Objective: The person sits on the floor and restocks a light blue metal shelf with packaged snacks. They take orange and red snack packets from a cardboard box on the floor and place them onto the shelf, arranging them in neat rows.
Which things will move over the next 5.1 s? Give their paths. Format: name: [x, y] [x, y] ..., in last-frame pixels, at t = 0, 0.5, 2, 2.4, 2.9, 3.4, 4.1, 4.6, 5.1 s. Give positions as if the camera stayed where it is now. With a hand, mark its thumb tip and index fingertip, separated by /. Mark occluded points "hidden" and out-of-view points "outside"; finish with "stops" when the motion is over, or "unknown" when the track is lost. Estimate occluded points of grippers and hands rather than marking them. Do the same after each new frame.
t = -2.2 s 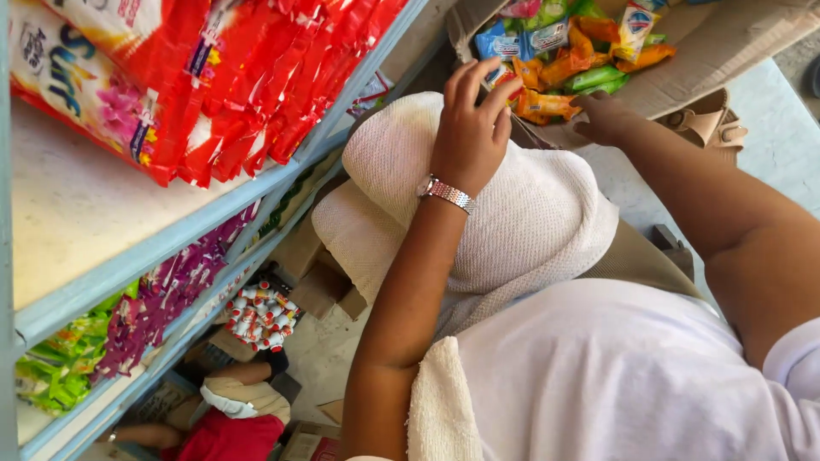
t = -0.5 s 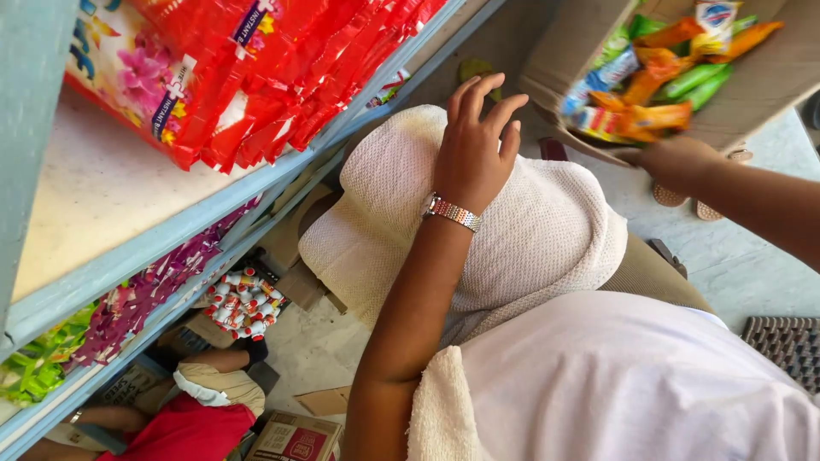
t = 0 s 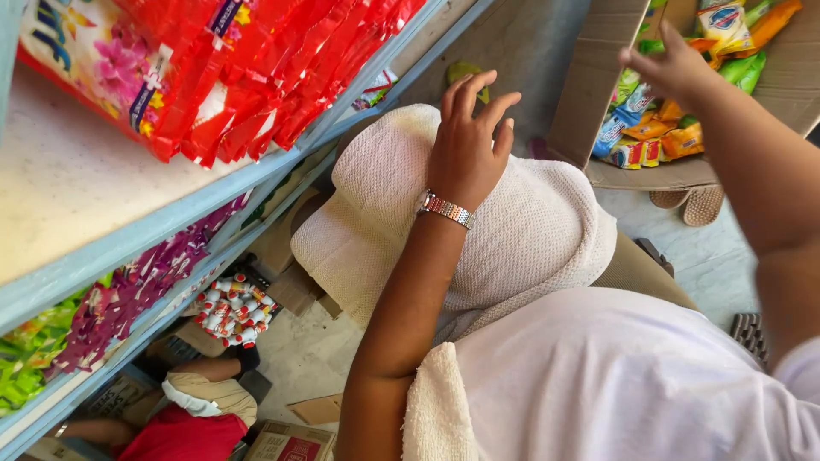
open cardboard box of packets: [685, 87] [653, 83] [661, 90] stops
short strip of orange packets: [771, 23] [771, 23] [696, 89] [677, 89] [637, 117] [646, 134] [573, 168] [583, 173] [531, 301]
left hand: [510, 123]/[515, 95] [509, 123]/[515, 97] [602, 109]/[623, 85] [601, 112]/[620, 86] [604, 145]/[628, 75] [600, 163]/[601, 135] [532, 222]/[543, 181] [510, 241]/[536, 218] [504, 270]/[569, 260]
right hand: [620, 56]/[664, 26] [522, 156]/[533, 114] [651, 108]/[681, 86] [685, 84]/[697, 78] [667, 101]/[666, 65] [700, 104]/[677, 45] [706, 51]/[612, 60] [703, 69]/[672, 31] [547, 274]/[509, 264]

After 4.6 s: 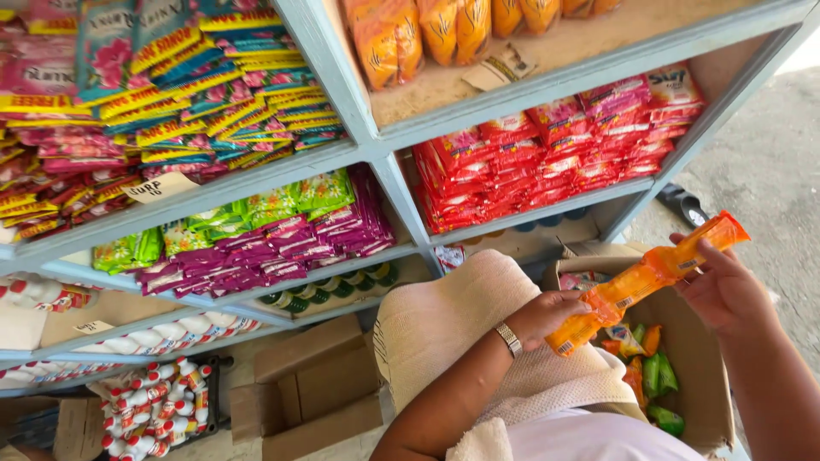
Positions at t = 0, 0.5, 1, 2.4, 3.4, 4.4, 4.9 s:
short strip of orange packets: [644, 278] [620, 318] [604, 290] [679, 65] outside outside hidden
left hand: [588, 307]/[602, 306] [604, 295]/[639, 313] [582, 270]/[612, 272] [681, 59]/[667, 44] outside [653, 24]/outside [641, 107]/[642, 93]
right hand: [708, 242]/[690, 233] [644, 288]/[637, 259] [622, 319]/[601, 287] [688, 79]/[715, 12] outside outside unknown

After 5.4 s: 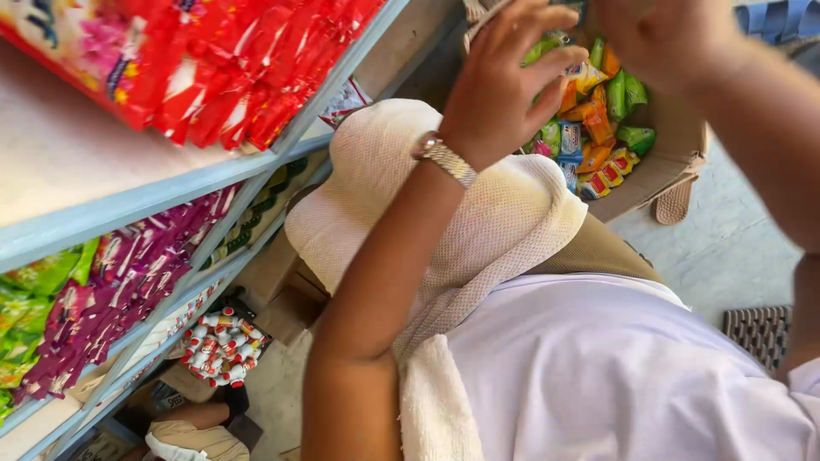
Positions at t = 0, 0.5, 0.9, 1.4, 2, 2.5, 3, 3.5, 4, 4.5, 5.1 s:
long strip of orange packets: [593, 125] [593, 125] [593, 125] [597, 100] [590, 123] [592, 130] [581, 100] [577, 57] [606, 107] [656, 32] outside
left hand: [559, 79]/[580, 46] [586, 117]/[601, 90] [583, 94]/[593, 67] [584, 84]/[590, 59] [572, 88]/[576, 66] [566, 92]/[566, 74] [565, 100]/[560, 88] [593, 92]/[566, 44] [609, 160]/[599, 88] [589, 141]/[582, 96] [594, 136]/[588, 80]

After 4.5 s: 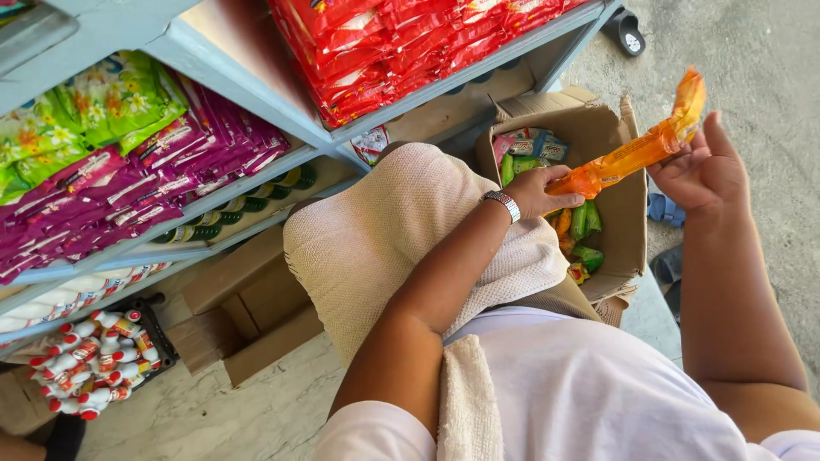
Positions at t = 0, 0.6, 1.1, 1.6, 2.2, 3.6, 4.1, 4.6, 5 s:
long strip of orange packets: [634, 151] [676, 121] [605, 173] [617, 139] [574, 165] [596, 165] [601, 137] [660, 134] [625, 139]
left hand: [583, 201]/[580, 179] [592, 192]/[589, 166] [587, 158]/[600, 160] [581, 171]/[585, 154] [513, 109]/[537, 110] [586, 160]/[562, 109] [547, 131]/[525, 102] [535, 123]/[567, 104] [540, 106]/[565, 94]
right hand: [714, 115]/[681, 110] [725, 99]/[732, 73] [616, 163]/[640, 131] [657, 141]/[684, 117] [613, 198]/[612, 176] [556, 210]/[566, 178] [593, 178]/[609, 145] [610, 168]/[651, 128] [580, 197]/[616, 132]

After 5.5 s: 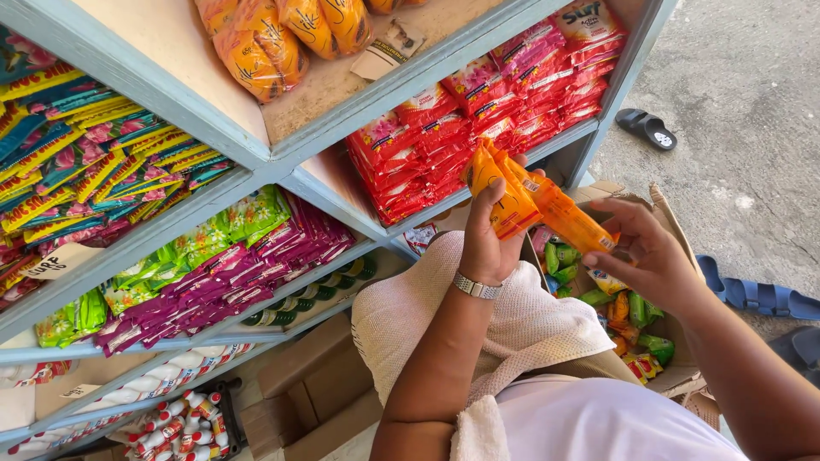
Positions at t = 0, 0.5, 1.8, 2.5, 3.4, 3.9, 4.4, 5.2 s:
long strip of orange packets: [532, 201] [521, 216] [492, 217] [507, 219] [542, 237] [542, 229] [538, 209] [566, 187]
left hand: [494, 181]/[504, 152] [488, 208]/[512, 154] [431, 195]/[482, 170] [459, 199]/[500, 179] [526, 227]/[504, 183] [515, 214]/[515, 193] [491, 195]/[499, 174] [532, 164]/[562, 153]
right hand: [592, 260]/[591, 213] [565, 280]/[548, 251] [581, 256]/[569, 225] [548, 285]/[530, 231] [558, 237]/[567, 198] [545, 237]/[565, 187] [550, 215]/[588, 177] [599, 203]/[591, 165]

